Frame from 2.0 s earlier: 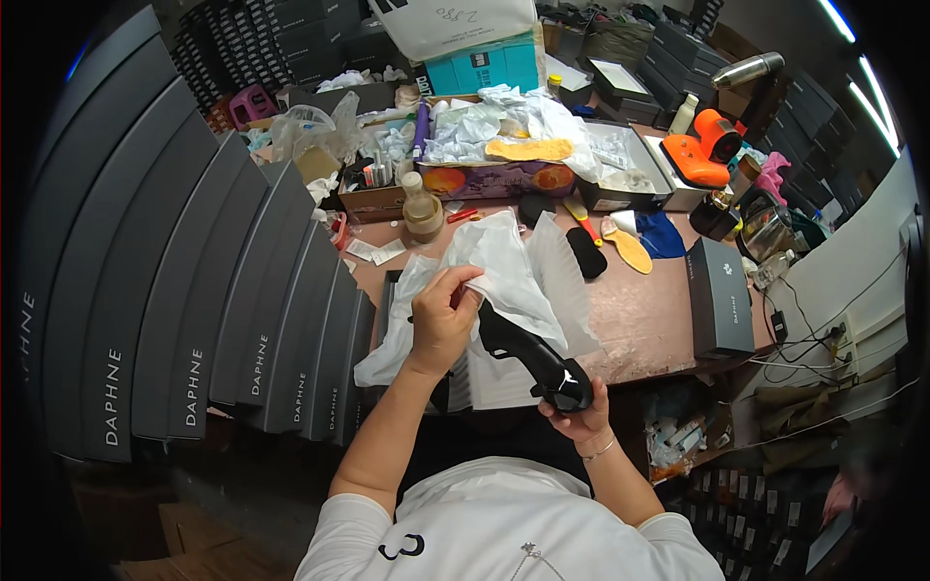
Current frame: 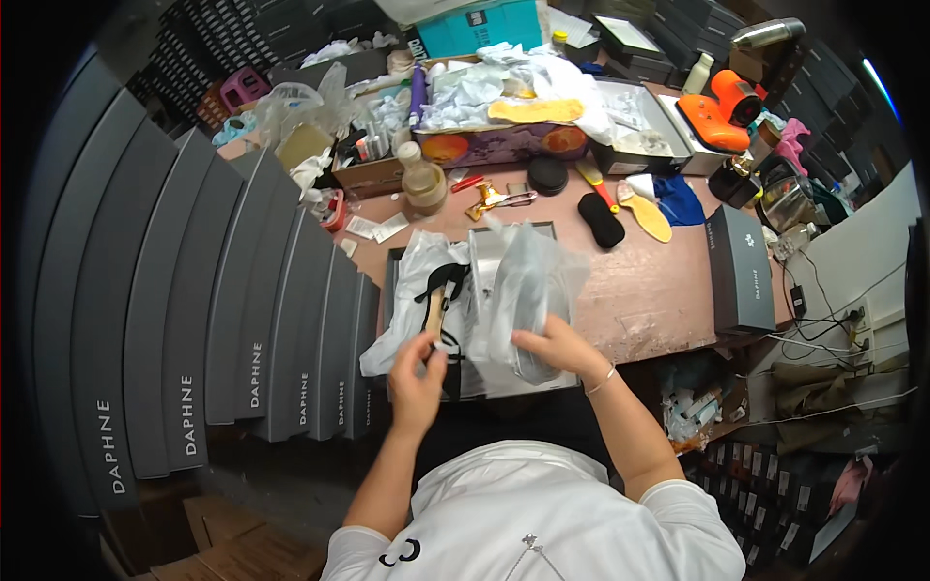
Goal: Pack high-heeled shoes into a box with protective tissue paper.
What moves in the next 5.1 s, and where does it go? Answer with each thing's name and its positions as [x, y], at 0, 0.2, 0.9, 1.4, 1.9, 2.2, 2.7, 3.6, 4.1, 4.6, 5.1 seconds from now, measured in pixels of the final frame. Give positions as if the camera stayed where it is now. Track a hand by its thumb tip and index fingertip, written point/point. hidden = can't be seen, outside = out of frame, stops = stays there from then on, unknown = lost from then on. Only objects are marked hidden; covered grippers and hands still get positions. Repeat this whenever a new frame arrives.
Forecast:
black high-heeled shoe: [533, 330] [499, 335] [515, 331] [515, 331] [515, 331] [515, 331] [515, 331] [515, 331] [515, 331] [515, 331] hidden
black high-heeled shoe: [440, 315] [439, 326] [434, 315] [443, 319] [416, 428] [522, 300] [573, 314] [506, 345] [617, 270] [616, 301] [616, 301]
translucent white shoe bag: [533, 302] [499, 328] [522, 328] [507, 327] [508, 320] [508, 320] [508, 320] [508, 320] [508, 320] [508, 320] [504, 308]
translucent white shoe bag: [411, 302] [411, 302] [411, 302] [411, 302] [411, 302] [421, 310] [475, 215] [487, 337] [634, 293] [627, 306] [628, 316]
ribbed white protective sheet: [491, 298] [491, 298] [569, 280] [592, 277] [592, 277] [592, 277] [592, 277] [592, 277] [592, 277] [512, 288] [514, 283]
left hand: [447, 351]/[430, 328] [435, 329]/[423, 316] [503, 349]/[500, 349] [450, 329]/[438, 300] [442, 383]/[459, 376] [422, 251]/[418, 230] [425, 212]/[409, 228] [524, 455]/[549, 444] [509, 426]/[520, 414] [476, 390]/[475, 387] [460, 396]/[463, 371]
right hand: [511, 334]/[506, 321] [497, 359]/[504, 336] [593, 301]/[585, 295] [521, 336]/[507, 316] [492, 397]/[449, 385] [533, 381]/[521, 313] [635, 344]/[574, 298] [486, 356]/[463, 318] [605, 288]/[612, 252] [626, 401]/[622, 375] [494, 357]/[503, 348]

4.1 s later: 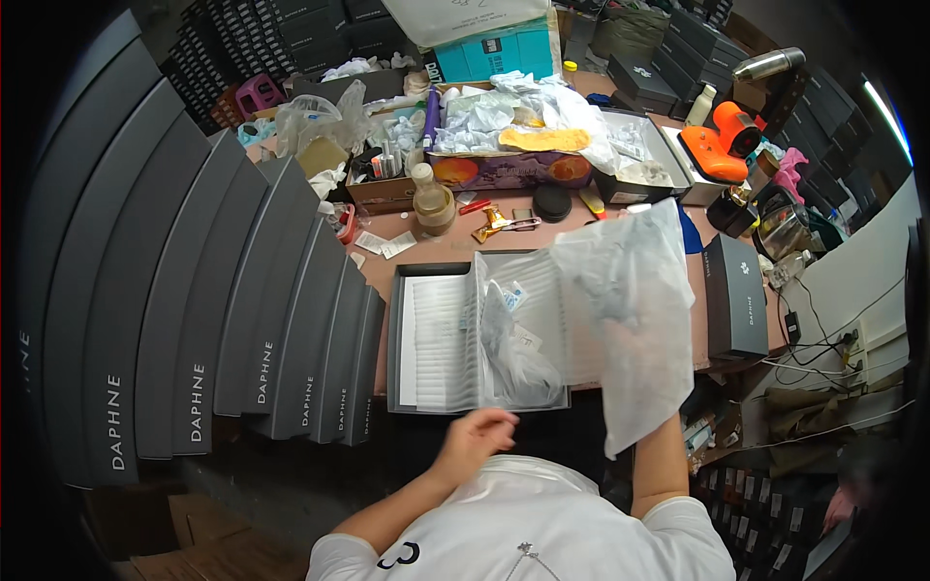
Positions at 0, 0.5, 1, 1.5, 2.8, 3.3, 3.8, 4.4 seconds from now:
black high-heeled shoe: [619, 295] [616, 326] [616, 326] [616, 326] [498, 346] [502, 317] [507, 319] [519, 322]
translucent white shoe bag: [517, 346] [517, 346] [509, 325] hidden hidden hidden hidden hidden
translucent white shoe bag: [634, 317] [626, 331] [627, 341] [627, 341] [491, 342] [501, 303] [505, 312] [516, 319]
ribbed white protective sheet: [530, 298] [522, 305] [526, 300] [554, 302] [591, 299] [591, 299] [548, 286] [575, 315]
left hand: [508, 436]/[519, 426] [477, 402]/[476, 398] [461, 407]/[466, 382] [523, 369]/[516, 334] [455, 316]/[450, 274] [513, 315]/[507, 308] [542, 339]/[503, 299] [478, 353]/[459, 323]
right hand: [607, 311]/[616, 278] [620, 421]/[618, 397] [495, 373]/[505, 364] [649, 423]/[683, 389] [537, 371]/[538, 326] [508, 339]/[513, 305] [548, 371]/[559, 371] [614, 327]/[619, 306]

